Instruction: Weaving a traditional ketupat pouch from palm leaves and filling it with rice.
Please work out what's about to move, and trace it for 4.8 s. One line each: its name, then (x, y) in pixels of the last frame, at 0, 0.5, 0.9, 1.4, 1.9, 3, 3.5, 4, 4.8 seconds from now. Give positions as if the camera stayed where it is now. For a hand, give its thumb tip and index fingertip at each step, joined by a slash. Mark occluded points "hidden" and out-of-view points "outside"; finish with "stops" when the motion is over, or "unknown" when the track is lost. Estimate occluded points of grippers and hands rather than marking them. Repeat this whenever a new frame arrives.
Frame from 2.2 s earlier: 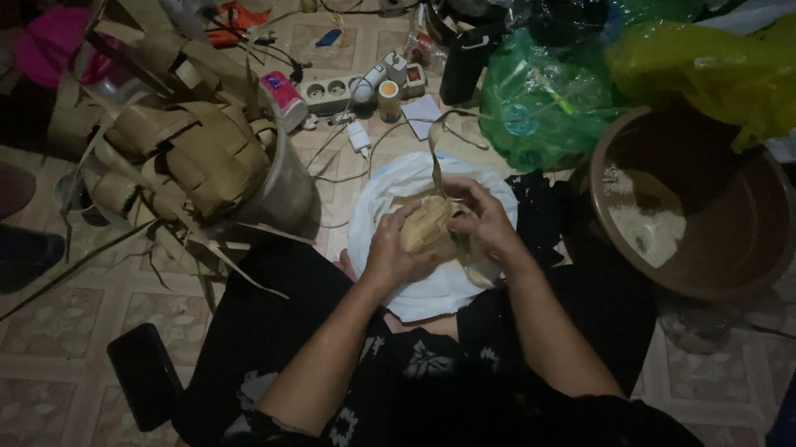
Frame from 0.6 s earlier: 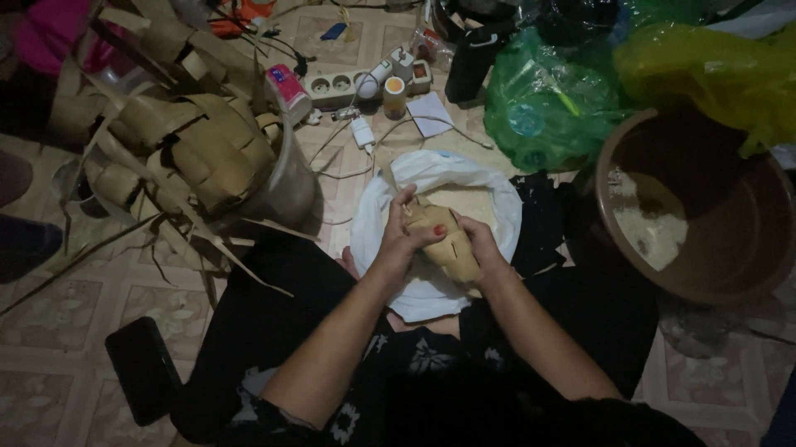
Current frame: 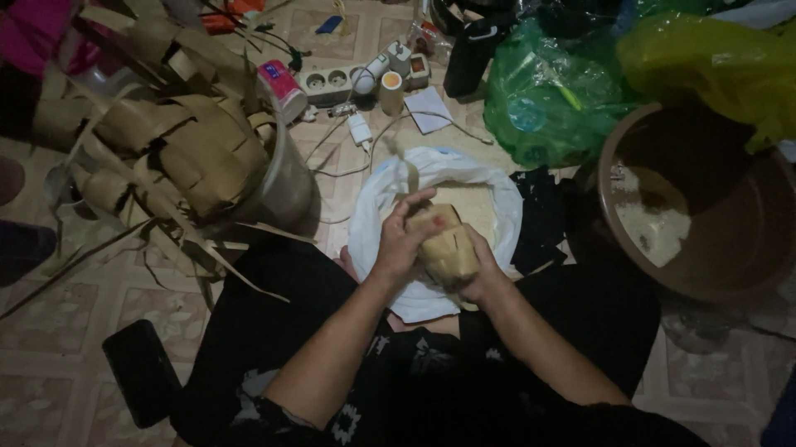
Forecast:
woven palm-leaf ketupat pouch: (445, 246) (448, 249) (436, 241) (447, 248) (443, 242) (440, 219) (469, 219) (456, 219) (446, 215)
left hand: (447, 216)/(432, 187) (460, 246)/(442, 182) (446, 246)/(426, 185) (440, 263)/(447, 173) (432, 243)/(415, 165) (457, 229)/(432, 189) (447, 229)/(452, 191) (411, 193)/(437, 190) (429, 181)/(449, 174)
right hand: (450, 230)/(438, 228) (451, 213)/(441, 201) (431, 216)/(439, 190) (456, 208)/(449, 184) (434, 209)/(433, 178) (426, 191)/(429, 191) (463, 181)/(464, 184) (479, 162)/(463, 158) (468, 184)/(457, 184)

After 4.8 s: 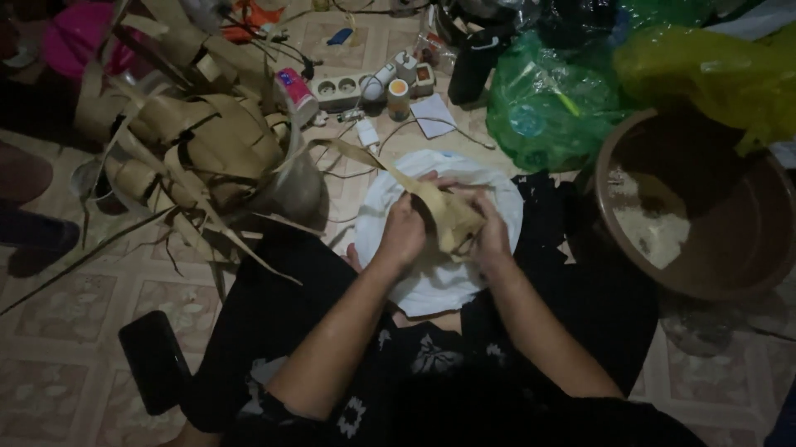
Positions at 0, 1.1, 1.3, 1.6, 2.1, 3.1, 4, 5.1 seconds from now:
woven palm-leaf ketupat pouch: (453, 220) (459, 232) (458, 238) (447, 228) (438, 223) (406, 222) (393, 233) (549, 187)
brown plastic basin: (699, 204) (699, 204) (699, 204) (699, 204) (699, 204) (595, 139) (549, 133) (640, 162)
crumpled white scrap: (623, 186) (623, 186) (623, 186) (623, 186) (623, 186) (533, 201) hidden hidden
left hand: (437, 186)/(457, 179) (445, 195)/(469, 195) (448, 201)/(470, 198) (421, 198)/(442, 193) (412, 203)/(432, 196) (389, 201)/(403, 191) (368, 202)/(365, 185) (469, 224)/(469, 192)
right hand: (475, 190)/(464, 191) (493, 207)/(481, 212) (470, 208)/(461, 208) (476, 199)/(468, 193) (734, 281)/(730, 282) (669, 228)/(672, 231) (638, 244)/(655, 224) (680, 252)/(688, 228)

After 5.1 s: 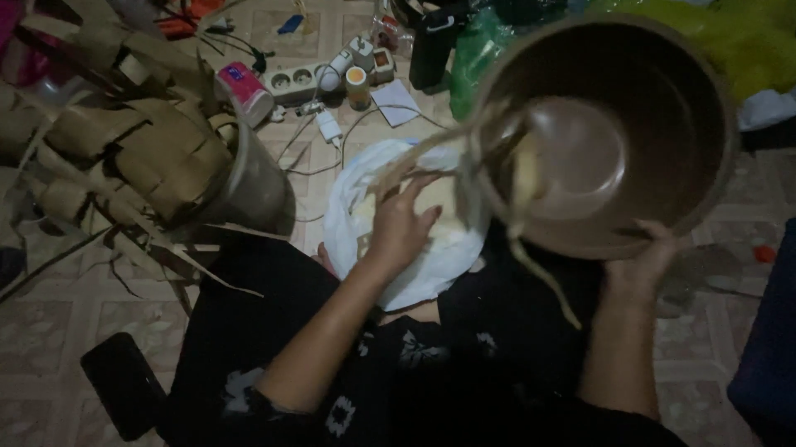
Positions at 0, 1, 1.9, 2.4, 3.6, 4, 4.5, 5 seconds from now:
woven palm-leaf ketupat pouch: (516, 168) (602, 178) (586, 173) stops
brown plastic basin: (602, 137) (667, 178) (635, 178) stops
black cloth: (512, 186) (512, 186) (512, 186) (523, 174) (372, 210) (438, 189) (500, 192) (465, 146)
left hand: (437, 211)/(435, 178) (364, 215)/(368, 197) (367, 211)/(374, 194) (368, 214)/(374, 198) (449, 192)/(472, 166) (441, 191)/(426, 135) (377, 205)/(363, 168) (359, 209)/(362, 175)
right hand: (644, 224)/(651, 199) (720, 239)/(755, 206) (517, 210)/(509, 185) (475, 197)/(484, 182) (437, 218)/(449, 167) (449, 216)/(443, 189) (498, 201)/(512, 184) (472, 145)/(472, 152)

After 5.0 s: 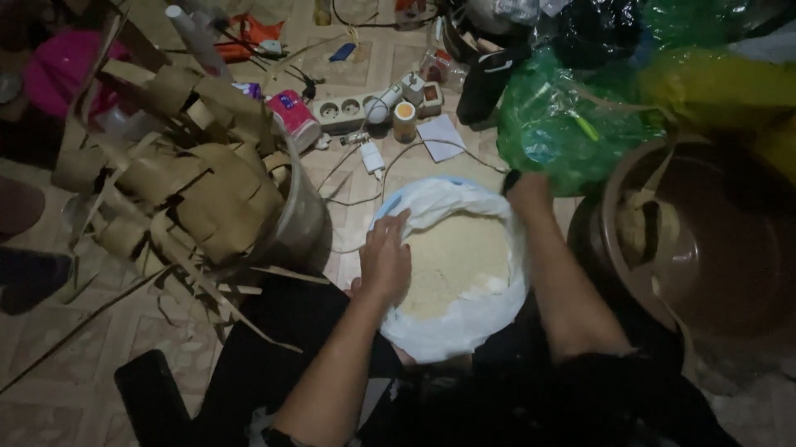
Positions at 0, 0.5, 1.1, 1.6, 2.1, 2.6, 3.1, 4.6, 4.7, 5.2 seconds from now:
black cloth: (512, 183) (501, 169) (454, 157) (533, 191) (540, 207) stops
crumpled white scrap: (488, 284) (488, 284) (488, 284) (488, 284) (488, 284) (488, 284) (488, 284) (483, 257) stops
left hand: (404, 246)/(409, 211) (405, 248)/(410, 217) (407, 242)/(408, 214) (398, 232)/(399, 204) (423, 219)/(392, 189) (411, 231)/(409, 193) (410, 265)/(411, 245) (483, 252)/(476, 251) (483, 252)/(478, 251) (485, 287)/(471, 237)
right hand: (517, 180)/(517, 187) (512, 174)/(512, 177) (467, 171)/(460, 159) (531, 212)/(535, 194) (470, 200)/(471, 187) (481, 244)/(479, 227) (495, 252)/(490, 238) (487, 245)/(485, 230) stops

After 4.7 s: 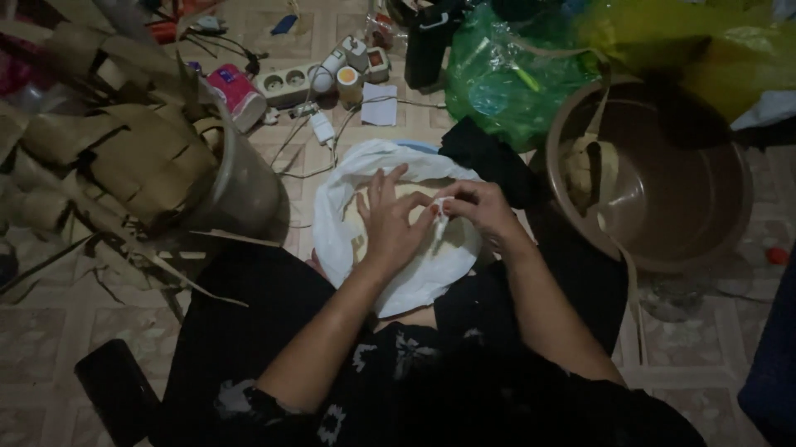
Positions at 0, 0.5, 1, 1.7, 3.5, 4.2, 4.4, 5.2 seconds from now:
crumpled white scrap: (439, 216) (437, 213) (407, 216) (296, 267) hidden (98, 269) stops
woven palm-leaf ketupat pouch: hidden hidden hidden hidden (115, 57) (424, 218) (410, 219) (397, 227)
left hand: (434, 208)/(429, 208) (437, 241)/(419, 192) (395, 222)/(399, 212) (287, 274)/(286, 260) (80, 17)/outside (399, 191)/(393, 186) (395, 191)/(393, 173) (408, 224)/(380, 204)
right hand: (444, 207)/(441, 193) (439, 202)/(439, 193) (419, 220)/(415, 203) (447, 203)/(434, 193) (453, 202)/(442, 194) (449, 194)/(428, 185) (415, 231)/(420, 181) (414, 218)/(416, 197)

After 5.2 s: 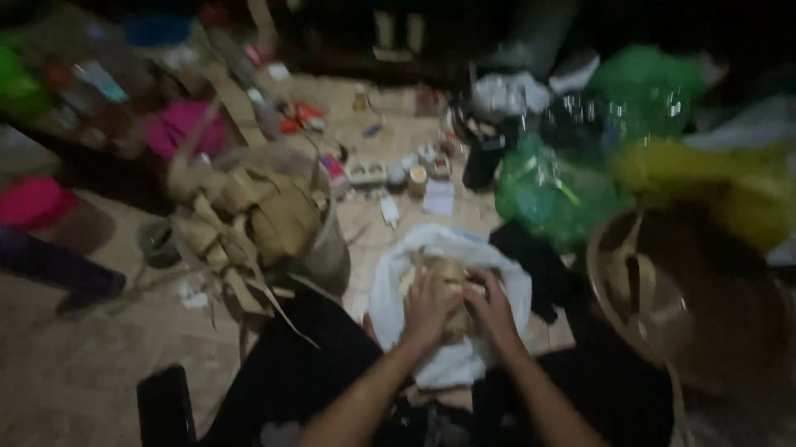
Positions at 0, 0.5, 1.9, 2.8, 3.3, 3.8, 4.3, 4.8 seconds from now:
left hand: (459, 294)/(436, 273) (474, 320)/(443, 272) (477, 311)/(466, 260) (477, 308)/(464, 264) stops
right hand: (464, 290)/(468, 272) (468, 295)/(471, 274) (470, 286)/(468, 275) (477, 270)/(475, 269) (515, 234)/(498, 248) (477, 266)/(477, 265) (513, 234)/(496, 244) (479, 269)/(477, 271)

